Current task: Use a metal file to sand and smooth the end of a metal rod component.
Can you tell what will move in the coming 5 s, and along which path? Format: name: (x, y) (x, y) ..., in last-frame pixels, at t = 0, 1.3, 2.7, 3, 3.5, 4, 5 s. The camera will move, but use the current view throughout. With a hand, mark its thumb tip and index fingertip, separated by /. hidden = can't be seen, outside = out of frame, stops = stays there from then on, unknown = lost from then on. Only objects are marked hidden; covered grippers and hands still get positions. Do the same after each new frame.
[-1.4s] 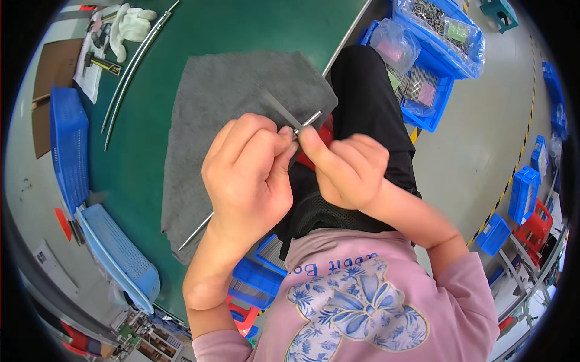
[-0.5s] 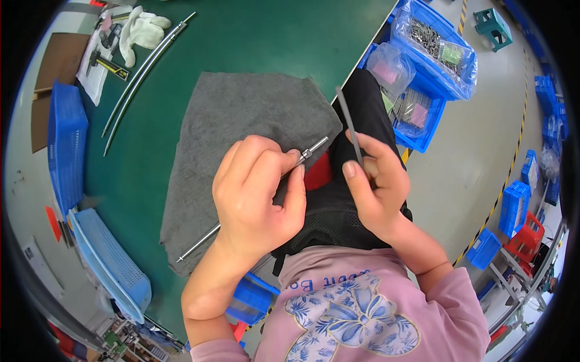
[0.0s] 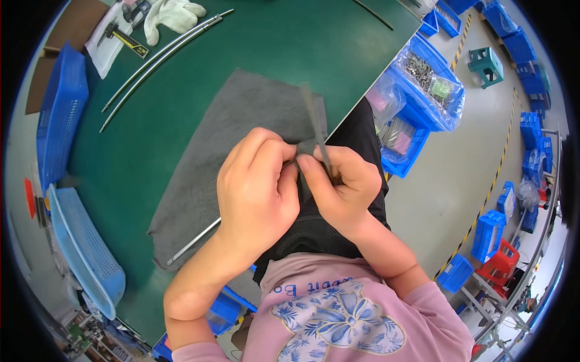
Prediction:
shiny metal rod with collar: (288, 163) (347, 209) (348, 214) (347, 216) (321, 162) (310, 158) (307, 162)
flat grey metal file: (316, 129) (437, 151) (440, 153) (436, 151) (377, 120) (324, 161) (321, 171)
left hand: (290, 163)/(288, 158) (321, 219)/(324, 215) (330, 224)/(327, 222) (328, 223)/(325, 224) (312, 178)/(307, 175) (298, 171)/(295, 168) (297, 175)/(298, 173)
right hand: (300, 159)/(308, 158) (376, 194)/(370, 195) (377, 196)/(375, 200) (376, 199)/(372, 195) (367, 155)/(355, 151) (343, 187)/(333, 164) (344, 209)/(340, 183)

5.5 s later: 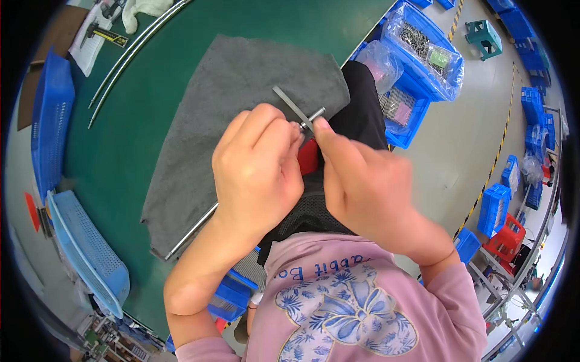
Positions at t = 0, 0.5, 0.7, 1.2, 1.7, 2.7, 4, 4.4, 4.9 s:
flat grey metal file: (296, 110) (299, 116) (309, 128) (323, 143) (322, 142) (328, 136) (302, 119) (307, 130) (296, 114)
right hand: (337, 159)/(318, 123) (325, 155)/(319, 135) (329, 159)/(325, 134) (344, 174)/(338, 150) (345, 172)/(338, 153) (346, 169)/(344, 136) (338, 174)/(318, 137) (327, 169)/(315, 144) (329, 174)/(312, 138)

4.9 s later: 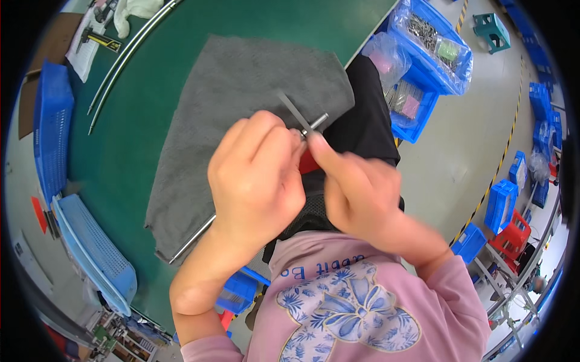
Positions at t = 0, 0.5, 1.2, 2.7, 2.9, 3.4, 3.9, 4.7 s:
shiny metal rod with collar: (304, 133) (319, 121) (307, 134) (306, 133) (306, 131) (306, 133) (304, 133) (310, 134)
flat grey metal file: (298, 115) (288, 104) (317, 137) (310, 128) (296, 113) (304, 122) (308, 130) (327, 144)
right hand: (333, 176)/(314, 142) (326, 164)/(303, 122) (339, 176)/(322, 152) (345, 185)/(320, 153) (346, 172)/(312, 134) (348, 177)/(320, 144) (330, 176)/(314, 147) (363, 188)/(339, 160)

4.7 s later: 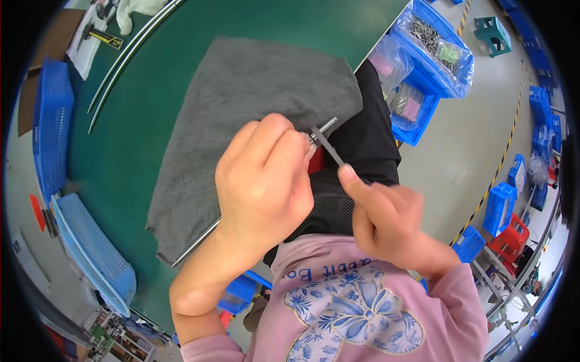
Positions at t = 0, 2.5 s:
flat grey metal file: (329, 148) (341, 155)
left hand: (295, 151)/(297, 150) (298, 156)/(293, 162)

